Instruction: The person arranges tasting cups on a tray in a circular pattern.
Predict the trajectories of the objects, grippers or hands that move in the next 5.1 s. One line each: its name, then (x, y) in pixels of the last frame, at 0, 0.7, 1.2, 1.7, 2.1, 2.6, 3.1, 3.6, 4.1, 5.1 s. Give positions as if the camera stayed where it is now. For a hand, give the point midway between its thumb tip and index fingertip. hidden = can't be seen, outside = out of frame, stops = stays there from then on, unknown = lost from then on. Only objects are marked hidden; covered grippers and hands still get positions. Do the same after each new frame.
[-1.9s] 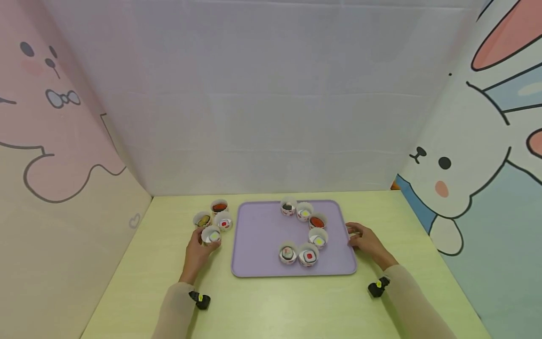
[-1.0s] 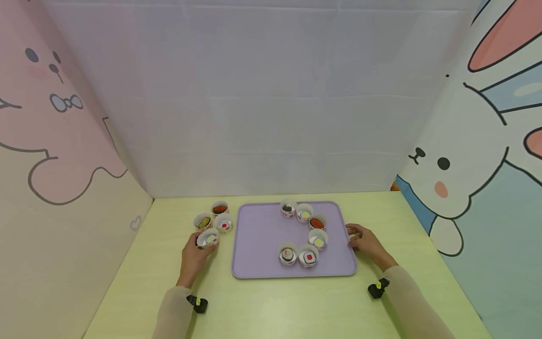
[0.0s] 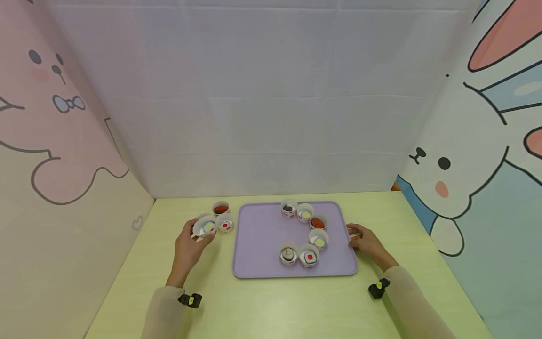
white cup with light green-centered sushi roll: (205, 227) (228, 223) (247, 223) (263, 229) (268, 234) (273, 237) (275, 241) (274, 244) stops
left hand: (205, 227) (230, 222) (249, 223) (264, 230) (269, 235) (274, 237) (275, 242) (276, 245) (274, 245) (258, 240)

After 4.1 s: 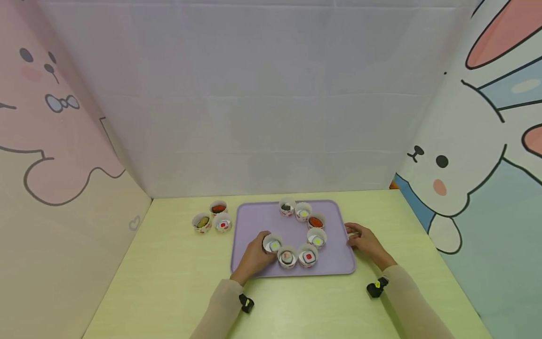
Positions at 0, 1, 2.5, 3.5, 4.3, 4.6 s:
left hand: (272, 244) (256, 240) (199, 213) (194, 220) (200, 223) (201, 224)

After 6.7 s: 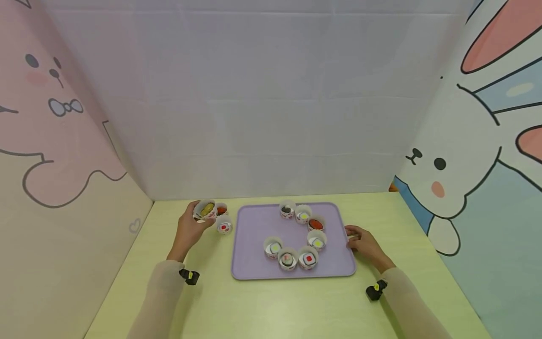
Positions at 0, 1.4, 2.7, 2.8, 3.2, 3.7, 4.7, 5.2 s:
white cup with yellow-green topped sushi: (205, 211) (247, 213) (264, 228) (265, 229) stops
left hand: (206, 210) (250, 214) (265, 228) stops

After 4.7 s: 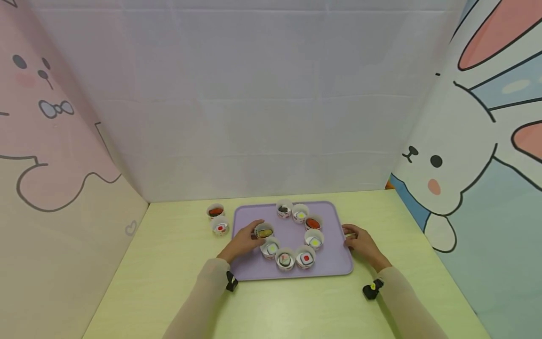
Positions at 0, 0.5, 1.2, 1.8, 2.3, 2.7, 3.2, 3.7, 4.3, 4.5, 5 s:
left hand: (264, 231) (261, 232) (263, 229) (258, 230) (256, 231) (249, 227) (235, 216) (218, 214) (215, 221) (217, 222) (221, 223)

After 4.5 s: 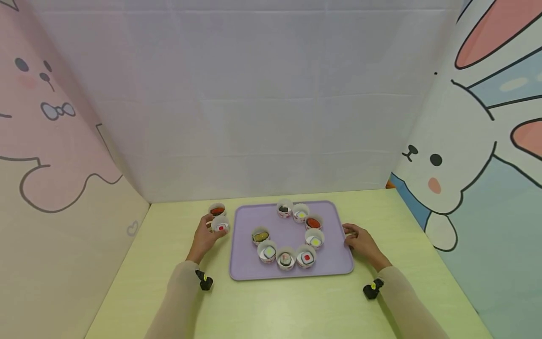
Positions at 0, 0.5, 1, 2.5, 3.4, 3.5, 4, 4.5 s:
white cup with red-centered sushi roll: (220, 225) (220, 225) (222, 225) (225, 214) (252, 204) (255, 205) (265, 211) (268, 215)
left hand: (217, 223) (221, 223) (222, 225) (227, 213) (254, 204) (257, 204) (266, 211) (270, 214)

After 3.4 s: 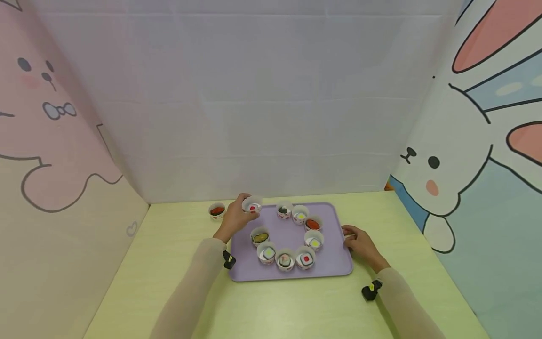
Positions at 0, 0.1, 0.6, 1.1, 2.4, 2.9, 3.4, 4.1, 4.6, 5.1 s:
white cup with red-centered sushi roll: (252, 205) (255, 205) (264, 212) (268, 216) (266, 221) (264, 223) (261, 225) stops
left hand: (253, 205) (256, 205) (265, 212) (269, 215) (270, 220) (267, 220) (264, 222) (258, 218) (240, 210) (225, 202)

